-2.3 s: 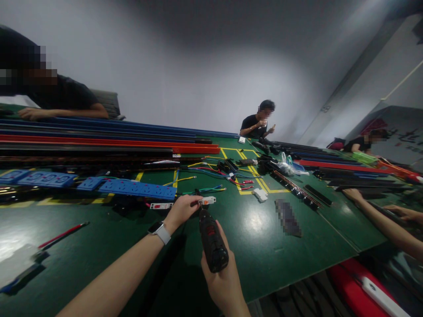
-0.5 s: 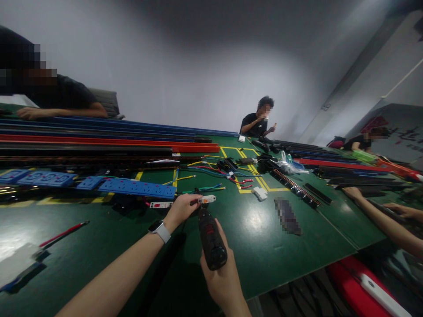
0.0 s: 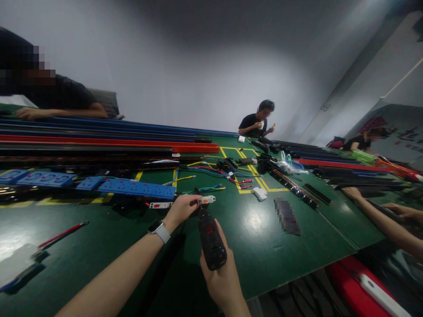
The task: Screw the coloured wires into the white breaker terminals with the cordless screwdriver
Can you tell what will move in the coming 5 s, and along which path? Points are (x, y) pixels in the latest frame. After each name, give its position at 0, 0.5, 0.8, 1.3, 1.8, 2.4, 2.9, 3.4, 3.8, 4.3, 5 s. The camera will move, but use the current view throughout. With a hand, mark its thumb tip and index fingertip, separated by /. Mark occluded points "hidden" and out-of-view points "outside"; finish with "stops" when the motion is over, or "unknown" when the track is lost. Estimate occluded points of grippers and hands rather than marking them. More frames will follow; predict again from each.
black cordless screwdriver: (211, 240) (212, 239) (212, 239) (212, 239) (212, 239) (212, 240) (212, 240) (212, 239) (212, 239) (212, 238) (257, 238)
right hand: (206, 255)/(217, 220) (206, 256)/(218, 220) (206, 256)/(218, 220) (205, 255)/(218, 220) (206, 255)/(218, 219) (205, 254)/(218, 220) (205, 254)/(218, 220) (206, 254)/(217, 220) (206, 254)/(218, 220) (206, 255)/(218, 220) (237, 240)/(238, 237)

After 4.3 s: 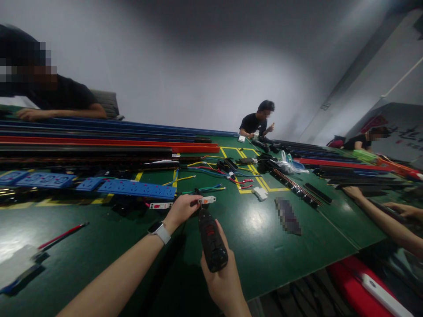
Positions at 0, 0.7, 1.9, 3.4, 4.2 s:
black cordless screwdriver: (212, 240) (258, 241) (248, 220) stops
short red wire: (247, 187) (247, 187) (243, 186) (222, 191) hidden
right hand: (206, 256)/(218, 220) (238, 241)/(239, 237) (244, 186)/(245, 181) (225, 190)/(226, 190) unknown

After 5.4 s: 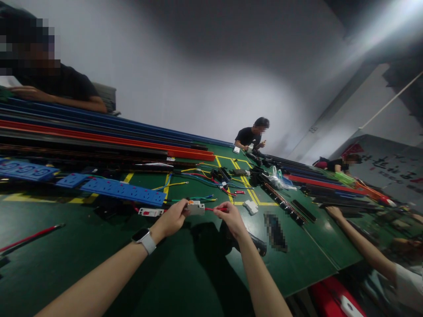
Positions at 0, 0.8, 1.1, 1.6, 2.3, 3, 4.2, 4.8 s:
black cordless screwdriver: (252, 241) (235, 230) (241, 227) (247, 246) (228, 253) (228, 249) (225, 253) (242, 244)
short red wire: (211, 210) (214, 202) (213, 206) (213, 214) (214, 214) (215, 214) (214, 216) (214, 218)
right hand: (213, 210)/(218, 206) (242, 243)/(238, 214) (243, 240)/(247, 214) (230, 249)/(230, 248) (215, 258)/(218, 247) (214, 257)/(213, 256) (213, 260)/(217, 247) (232, 250)/(237, 239)

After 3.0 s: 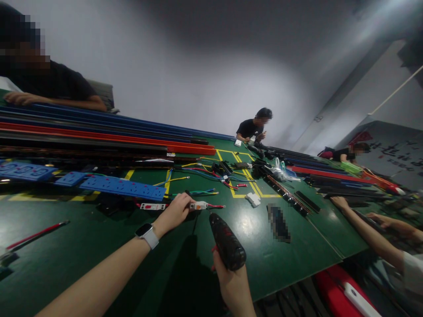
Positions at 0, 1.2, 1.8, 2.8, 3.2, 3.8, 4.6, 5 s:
black cordless screwdriver: (227, 242) (226, 246) (243, 236) (239, 226) (246, 230) stops
right hand: (216, 249)/(215, 248) (214, 252)/(219, 239) (233, 242)/(238, 231) (249, 236)/(244, 211) (202, 212)/(203, 199) (203, 207)/(201, 203) (202, 208)/(198, 203) (208, 210)/(206, 195)

